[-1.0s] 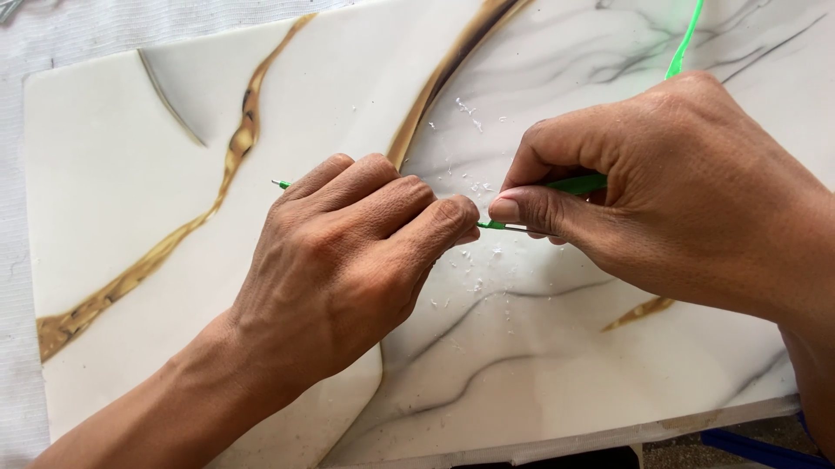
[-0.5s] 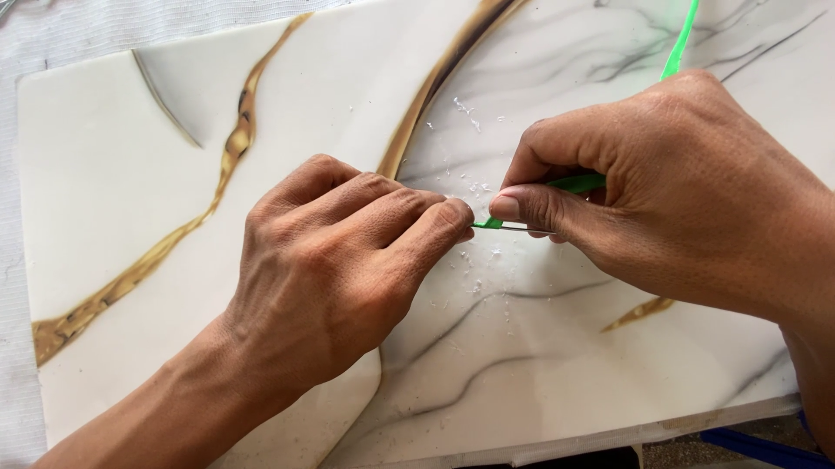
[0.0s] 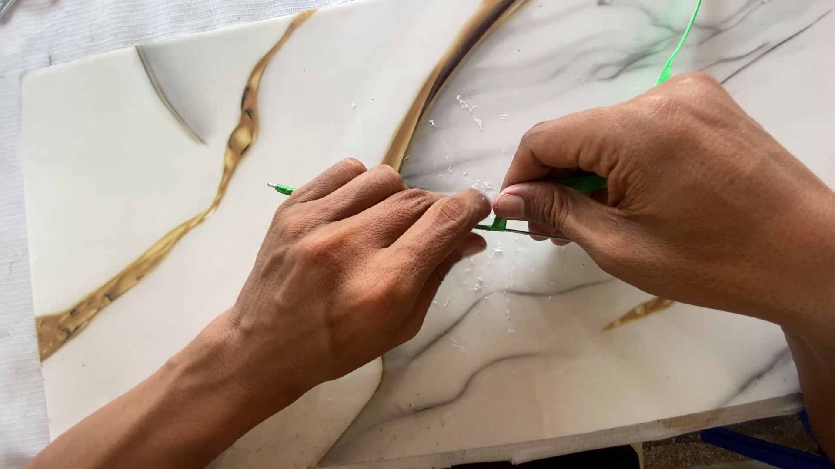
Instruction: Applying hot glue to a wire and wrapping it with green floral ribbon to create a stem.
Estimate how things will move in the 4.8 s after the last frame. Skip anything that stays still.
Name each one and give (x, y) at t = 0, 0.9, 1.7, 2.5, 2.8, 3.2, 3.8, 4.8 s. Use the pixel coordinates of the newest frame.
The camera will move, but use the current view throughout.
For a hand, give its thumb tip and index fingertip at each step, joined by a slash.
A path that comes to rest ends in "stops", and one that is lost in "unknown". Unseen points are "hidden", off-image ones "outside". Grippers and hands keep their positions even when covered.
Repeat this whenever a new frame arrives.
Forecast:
left hand: (467, 202)/(469, 214) (468, 205)/(452, 238) (482, 223)/(463, 219) (429, 196)/(455, 232) (466, 214)/(441, 237) (455, 201)/(469, 228) (445, 202)/(451, 229) (450, 196)/(465, 226)

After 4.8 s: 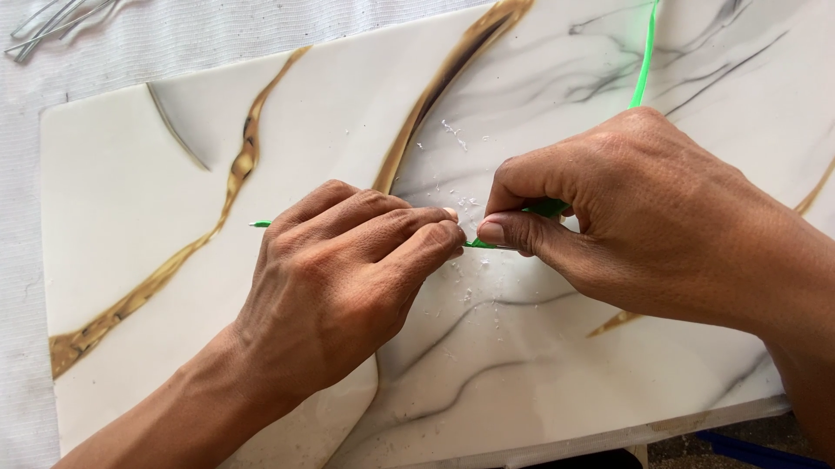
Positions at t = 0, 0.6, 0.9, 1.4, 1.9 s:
left hand: (433, 215)/(448, 242) (462, 234)/(467, 220) (458, 223)/(444, 242) (441, 220)/(445, 242) (464, 238)/(443, 247)

